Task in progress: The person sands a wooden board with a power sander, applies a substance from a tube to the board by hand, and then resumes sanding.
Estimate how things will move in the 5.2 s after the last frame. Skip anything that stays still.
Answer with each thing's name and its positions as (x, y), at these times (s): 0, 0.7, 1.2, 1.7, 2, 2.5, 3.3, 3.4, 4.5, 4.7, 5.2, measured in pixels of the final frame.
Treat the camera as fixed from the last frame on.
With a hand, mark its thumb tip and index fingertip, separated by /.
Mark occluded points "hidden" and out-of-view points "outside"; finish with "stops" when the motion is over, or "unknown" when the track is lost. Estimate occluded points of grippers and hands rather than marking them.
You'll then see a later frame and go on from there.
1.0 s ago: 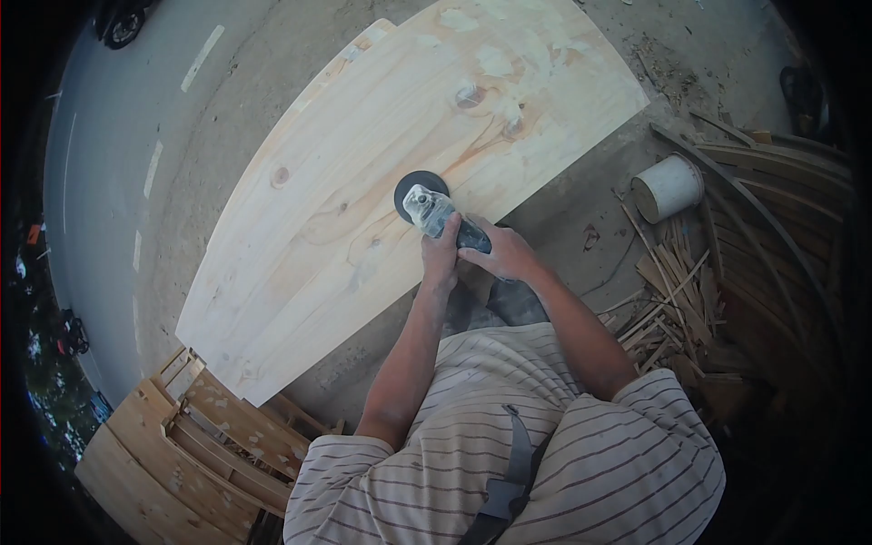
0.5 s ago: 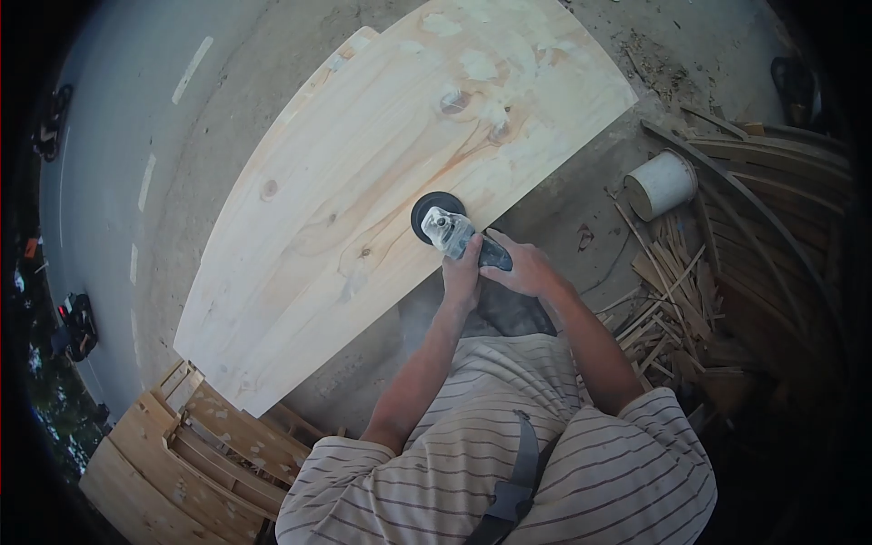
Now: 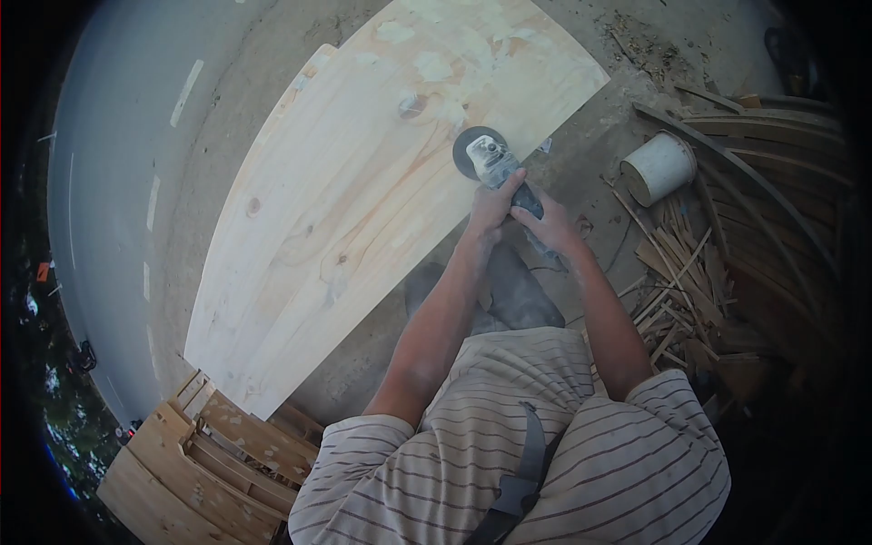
angle grinder power sander: (496, 168) (389, 277) (503, 185) (445, 237) (393, 303) (475, 226) (444, 252) (418, 281) (486, 224) (487, 211) (357, 326)
left hand: (519, 173)/(517, 179) (400, 271)/(407, 267) (527, 186)/(526, 193) (465, 238)/(466, 236) (406, 300)/(409, 294) (496, 228)/(494, 230) (466, 257)/(464, 255) (438, 286)/(439, 282) (510, 227)/(508, 229) (513, 219)/(512, 222) (369, 328)/(376, 321)
right hand: (513, 212)/(527, 181) (418, 310)/(429, 265) (528, 227)/(541, 193) (467, 280)/(483, 242) (421, 337)/(431, 295) (500, 267)/(513, 231) (467, 293)/(480, 257) (442, 320)/(453, 281) (511, 265)/(524, 227) (510, 254)/(518, 220) (385, 357)/(387, 320)

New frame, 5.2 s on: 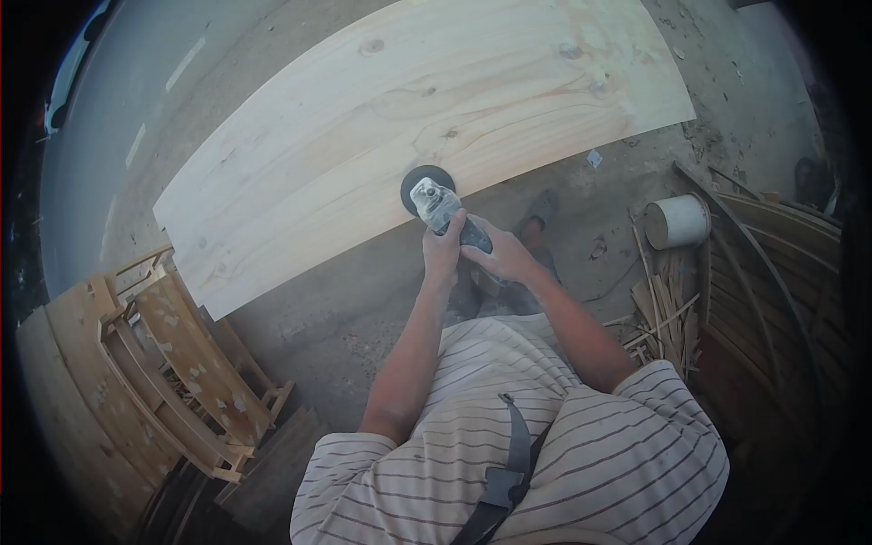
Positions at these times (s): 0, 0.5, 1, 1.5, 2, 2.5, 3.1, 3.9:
angle grinder power sander: (439, 207) (431, 177) (546, 142) (565, 135) (686, 122) (724, 151) (731, 150) (710, 133)
large pale wooden board: (422, 123) (422, 123) (422, 123) (422, 123) (422, 123) (422, 123) (578, 40) (464, 49)
left hand: (461, 210)/(458, 213) (448, 175)/(449, 181) (572, 153)/(561, 161) (584, 139)/(574, 148) (699, 146)/(672, 148) (693, 90)/(680, 94) (681, 72)/(665, 59) (596, 24)/(587, 3)
right hand: (464, 250)/(471, 217) (454, 217)/(469, 193) (558, 182)/(564, 166) (586, 175)/(587, 162) (683, 151)/(684, 144) (714, 163)/(720, 158) (723, 151)/(729, 154) (701, 140)/(705, 141)

